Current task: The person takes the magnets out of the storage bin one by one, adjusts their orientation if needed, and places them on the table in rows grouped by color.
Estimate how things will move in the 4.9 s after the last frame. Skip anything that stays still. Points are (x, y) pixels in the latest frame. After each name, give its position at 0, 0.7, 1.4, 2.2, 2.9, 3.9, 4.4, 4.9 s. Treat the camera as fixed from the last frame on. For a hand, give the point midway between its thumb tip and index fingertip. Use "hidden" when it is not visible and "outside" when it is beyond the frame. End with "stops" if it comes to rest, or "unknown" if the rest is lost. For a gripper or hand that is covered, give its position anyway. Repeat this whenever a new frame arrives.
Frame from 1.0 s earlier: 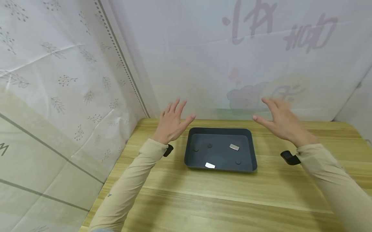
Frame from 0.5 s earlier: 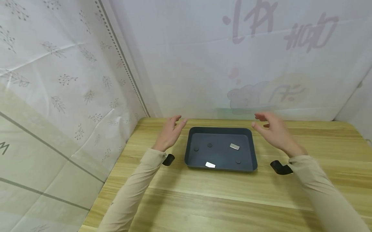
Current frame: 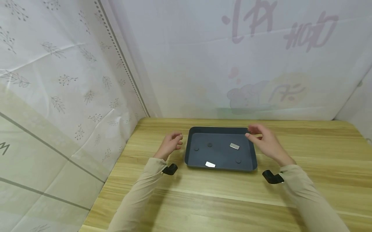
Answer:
left hand: (178, 135) (183, 147) stops
right hand: (244, 130) (237, 138) (231, 143) (230, 147) (230, 148) (231, 147) (230, 149) (228, 151)

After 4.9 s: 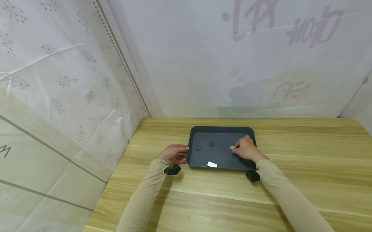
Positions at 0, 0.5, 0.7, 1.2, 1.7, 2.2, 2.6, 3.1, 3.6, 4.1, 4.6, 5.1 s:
silver rectangular magnet: (234, 148) (233, 149) (233, 149) (234, 148) (234, 148) (234, 148) (234, 147) (234, 146) (234, 146) (234, 146) (237, 144) (239, 142)

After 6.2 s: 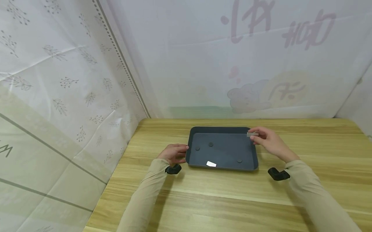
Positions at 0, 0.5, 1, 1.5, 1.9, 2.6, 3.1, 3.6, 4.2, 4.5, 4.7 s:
silver rectangular magnet: (252, 135) (263, 134) (267, 136) (268, 138) (267, 139) (266, 139) stops
right hand: (245, 135) (255, 133) (262, 136) (263, 139) (261, 140) stops

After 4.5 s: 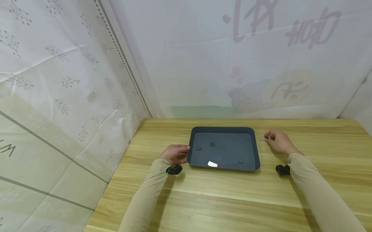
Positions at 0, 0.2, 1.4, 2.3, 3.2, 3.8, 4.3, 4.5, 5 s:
right hand: (261, 138) (262, 138) (230, 143) (209, 164) stops

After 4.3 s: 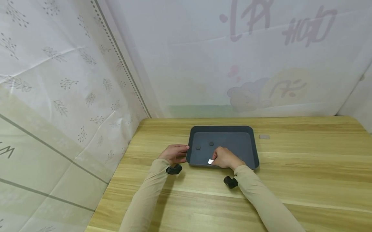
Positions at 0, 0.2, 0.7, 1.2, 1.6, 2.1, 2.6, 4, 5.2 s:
silver rectangular magnet: (212, 162) (212, 162) (212, 161) (212, 161) (212, 161) (212, 161) (213, 160) (220, 152) (236, 143)
right hand: (208, 165) (208, 165) (209, 164) (209, 165) (209, 165) (209, 164) (209, 163) (214, 156) (230, 144)

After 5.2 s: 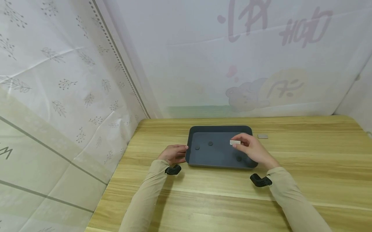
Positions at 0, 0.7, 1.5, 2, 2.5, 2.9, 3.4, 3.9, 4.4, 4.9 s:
silver rectangular magnet: (235, 142) (251, 136) (272, 130) (281, 132) (283, 137) stops
right hand: (229, 144) (244, 137) (266, 130) (274, 132) (277, 137) stops

